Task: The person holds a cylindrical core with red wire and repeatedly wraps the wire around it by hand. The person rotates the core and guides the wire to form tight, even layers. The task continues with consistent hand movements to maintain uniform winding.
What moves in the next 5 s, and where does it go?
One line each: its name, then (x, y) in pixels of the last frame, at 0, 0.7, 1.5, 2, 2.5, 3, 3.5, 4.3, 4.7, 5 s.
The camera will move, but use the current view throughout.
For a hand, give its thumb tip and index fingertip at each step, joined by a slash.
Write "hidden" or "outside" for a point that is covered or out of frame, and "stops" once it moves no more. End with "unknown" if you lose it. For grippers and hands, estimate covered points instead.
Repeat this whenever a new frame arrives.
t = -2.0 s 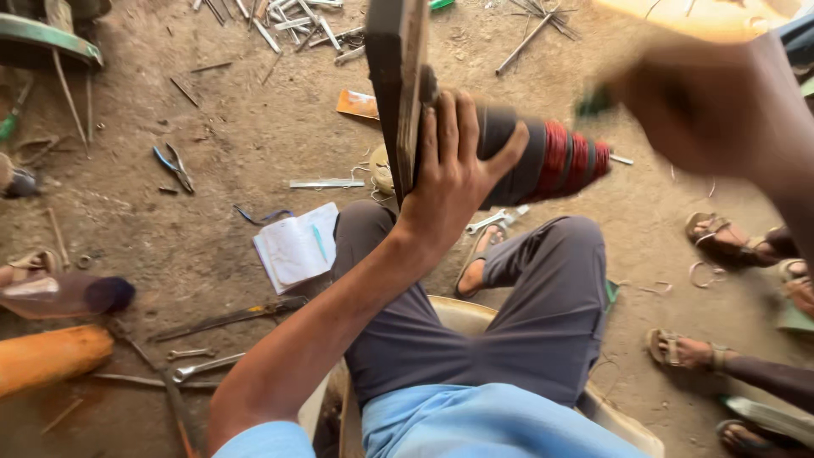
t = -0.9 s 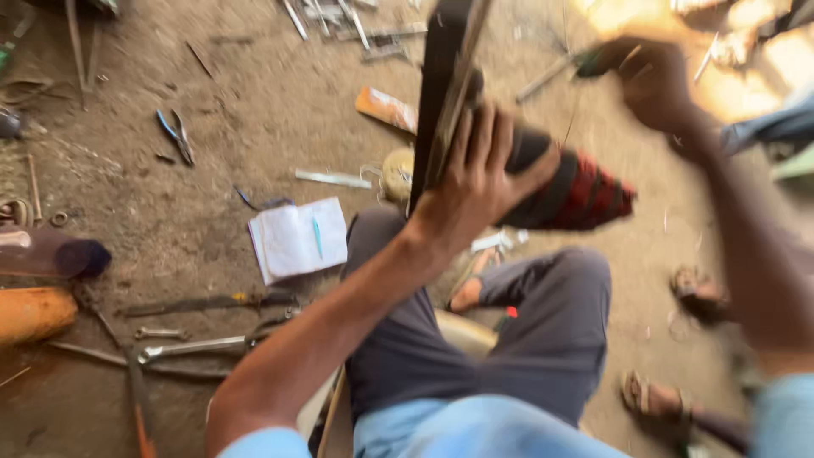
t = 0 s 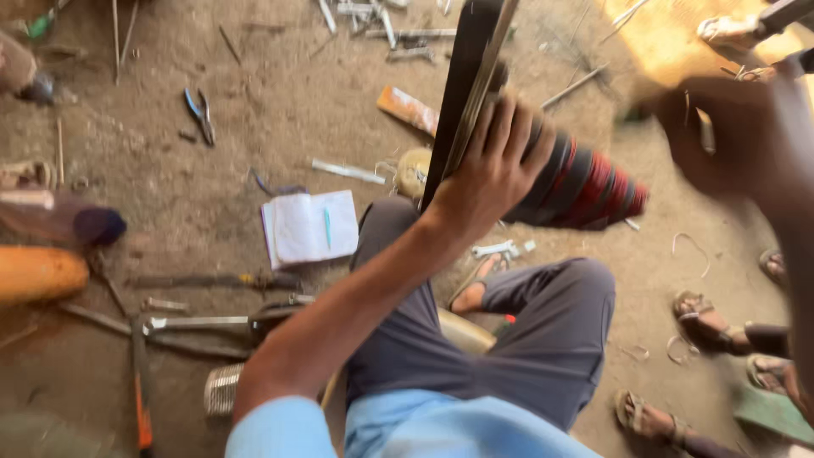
small green cloth: (633, 111) (630, 145) (625, 185) (598, 229) (570, 247) (522, 259) (505, 262) (586, 105) (621, 170) hidden
red winding wire: (575, 182) (577, 209) (581, 175) (580, 167) (573, 167) (559, 161) (559, 169) (569, 190) (558, 155) (559, 199)
left hand: (523, 160)/(541, 121) (517, 172)/(551, 137) (521, 155)/(539, 111) (522, 148)/(536, 105) (516, 153)/(537, 109) (509, 147)/(528, 101) (515, 154)/(530, 112) (523, 174)/(541, 133) (516, 141)/(530, 99) (513, 171)/(533, 131)
right hand: (648, 166)/(628, 137) (530, 197)/(527, 181) (649, 198)/(626, 187) (631, 234)/(605, 212) (581, 257)/(570, 243) (561, 271)/(551, 257) (534, 274)/(517, 258) (598, 133)/(590, 124) (626, 203)/(605, 178) (515, 231)/(494, 209)

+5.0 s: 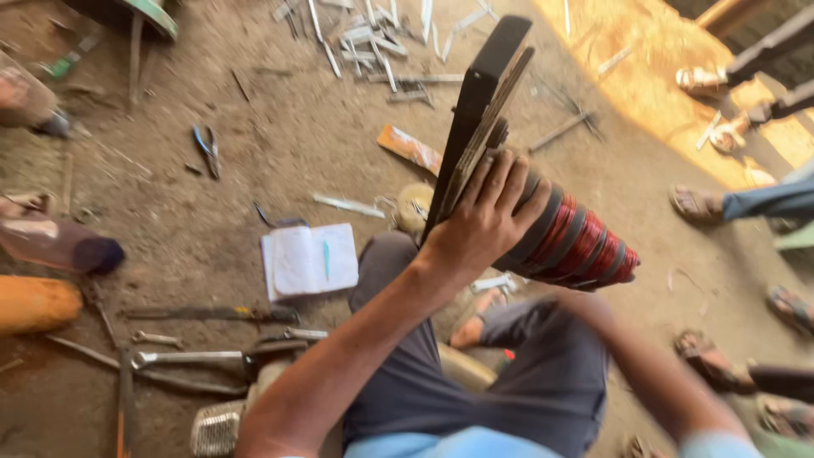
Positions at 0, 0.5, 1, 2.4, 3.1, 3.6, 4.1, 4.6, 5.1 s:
small green cloth: hidden hidden hidden (537, 251) (565, 264) (556, 257) (568, 252) (544, 252) (544, 251)
red winding wire: (560, 237) (553, 232) (538, 234) (563, 217) (598, 234) (576, 229) stops
left hand: (517, 209)/(536, 172) (522, 215)/(542, 177) (514, 219)/(537, 182) (500, 241)/(526, 197) (560, 267)/(558, 219) (499, 247)/(546, 206) (503, 234)/(553, 202) (543, 261)/(535, 213) (537, 257)/(526, 217)
right hand: (518, 267)/(496, 245) (530, 226)/(520, 223) (555, 190)/(538, 185) (550, 270)/(557, 228) (576, 271)/(580, 255) (577, 265)/(576, 240) (584, 250)/(578, 240) (556, 257)/(562, 243) (553, 256)/(558, 242)

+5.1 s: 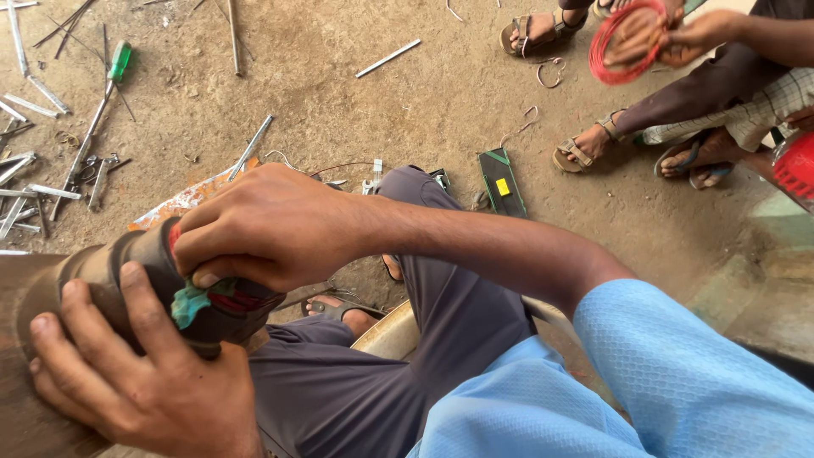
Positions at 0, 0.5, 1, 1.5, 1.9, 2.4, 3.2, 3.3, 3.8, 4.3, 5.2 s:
small green cloth: (189, 305) (226, 274) (240, 222) (236, 222) (229, 218) stops
red winding wire: (175, 239) (203, 226) (206, 209) (201, 208) (195, 205) stops
left hand: (207, 303)/(141, 290) (206, 305)/(164, 240) (219, 257)/(160, 213) (209, 264)/(145, 220) (195, 265)/(130, 223) (202, 265)/(139, 218) stops
right hand: (206, 292)/(192, 272) (246, 246)/(213, 238) (239, 203)/(221, 205) (235, 202)/(219, 204) (229, 200)/(214, 200) (226, 197)/(213, 198) (227, 198)/(214, 199) stops

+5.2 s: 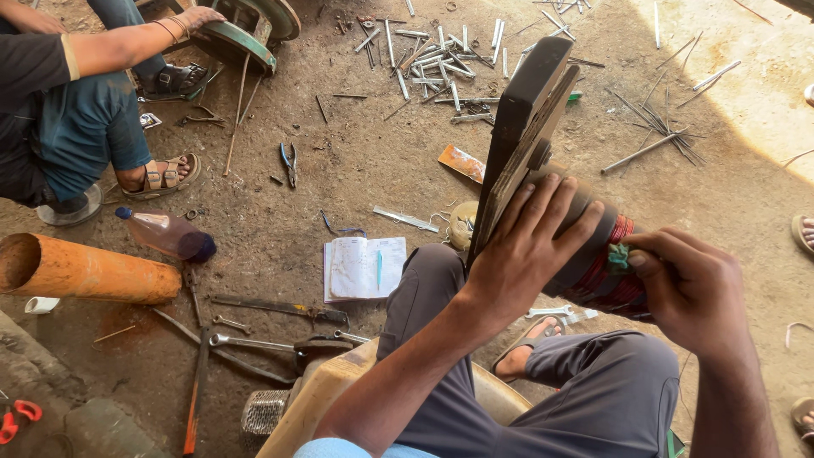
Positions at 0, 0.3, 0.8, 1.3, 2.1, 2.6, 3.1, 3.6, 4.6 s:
small green cloth: (618, 257) (618, 257) (615, 257) (613, 257) (613, 266) (613, 266) (616, 270) (573, 268) (563, 257)
left hand: (555, 244)/(598, 203) (555, 243)/(598, 204) (553, 242)/(596, 203) (548, 246)/(594, 204) (544, 255)/(595, 212) (547, 250)/(596, 210) (550, 250)/(595, 210) (542, 267)/(569, 213) (541, 260)/(543, 219)
right hand: (636, 252)/(626, 242) (636, 253)/(627, 242) (634, 252)/(626, 243) (632, 255)/(624, 243) (636, 263)/(625, 253) (635, 261)/(625, 252) (640, 268)/(629, 256) (601, 275)/(601, 248) (574, 267)/(581, 251)

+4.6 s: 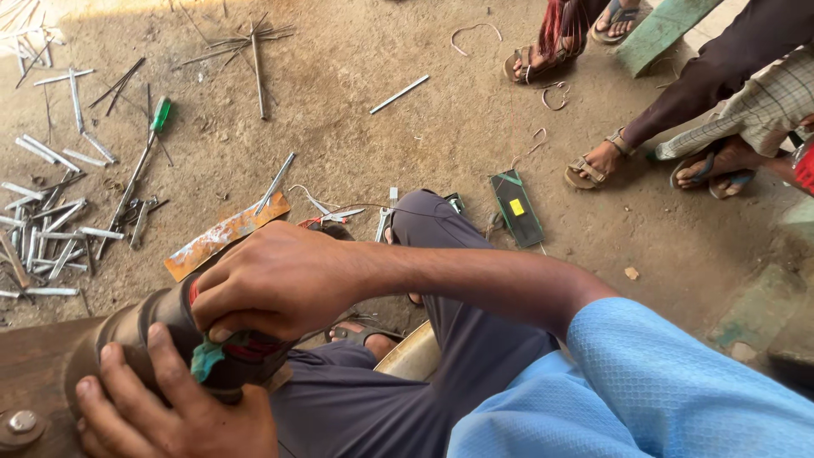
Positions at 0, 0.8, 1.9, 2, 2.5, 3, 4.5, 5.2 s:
small green cloth: (207, 358) (205, 356) (213, 348) (219, 339) (239, 295) (261, 276) (292, 274) (291, 275)
red winding wire: (195, 293) (192, 293) (197, 298) (198, 301) (214, 285) (239, 276) (266, 283) (268, 286)
left hand: (220, 358)/(164, 350) (221, 343)/(156, 338) (244, 340)/(165, 316) (235, 350)/(167, 313) (225, 329)/(176, 292) (231, 322)/(177, 290) (309, 316)/(199, 298) (296, 326)/(195, 303)
right hand: (226, 346)/(212, 328) (225, 345)/(209, 329) (239, 324)/(209, 317) (241, 316)/(212, 311) (240, 280)/(230, 278) (255, 262)/(246, 265) (279, 268)/(287, 260) (281, 274)/(290, 259)

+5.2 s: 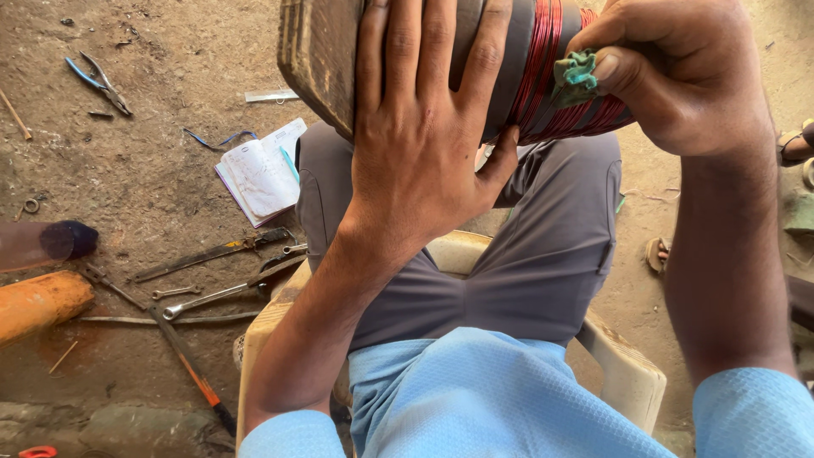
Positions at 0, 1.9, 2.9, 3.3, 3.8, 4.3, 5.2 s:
small green cloth: (575, 75) outside outside outside (469, 191) (500, 105) outside
red winding wire: (539, 61) (543, 123) (545, 109) (550, 70) (530, 66) (526, 79) (523, 71)
left hand: (509, 126)/outside (480, 107)/(527, 42) (459, 112)/(502, 39) (483, 65)/outside (463, 59)/outside (462, 76)/outside (454, 64)/outside
right hand: (587, 62)/(581, 60) outside (528, 51)/(517, 52) outside/(689, 16) (486, 210)/(481, 201) (466, 177)/(439, 160) outside

